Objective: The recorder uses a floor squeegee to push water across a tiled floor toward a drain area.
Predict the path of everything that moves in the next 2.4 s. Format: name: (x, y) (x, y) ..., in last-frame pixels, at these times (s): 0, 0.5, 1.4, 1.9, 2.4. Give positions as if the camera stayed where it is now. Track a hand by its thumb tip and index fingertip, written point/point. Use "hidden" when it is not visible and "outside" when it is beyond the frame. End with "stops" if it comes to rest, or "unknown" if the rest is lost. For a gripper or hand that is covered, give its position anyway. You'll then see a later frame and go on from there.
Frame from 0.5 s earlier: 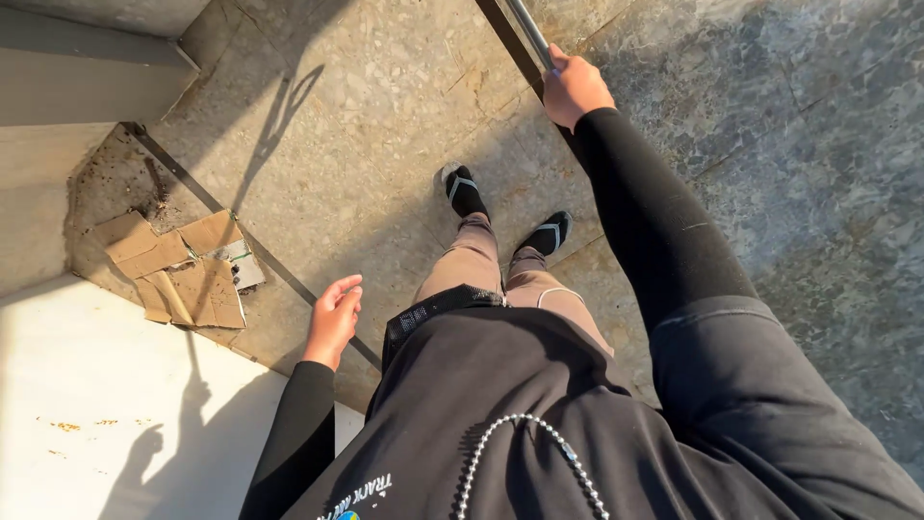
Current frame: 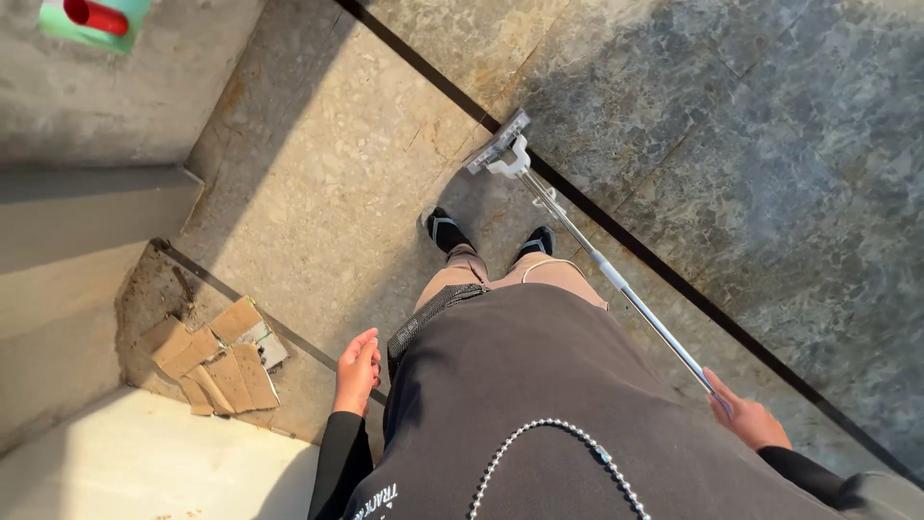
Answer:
white floor squeegee with metal handle: (602, 264) (540, 176) (652, 457) (735, 475) (753, 458)
left hand: (374, 342)/(377, 331) (418, 270)/(421, 260) (530, 303)/(534, 296) (686, 481)/(665, 464) (686, 447)/(687, 417)
right hand: (704, 394)/(702, 361) (607, 271)/(610, 251) (572, 507)/(561, 497) (673, 447)/(648, 428) (653, 510)/(641, 491)

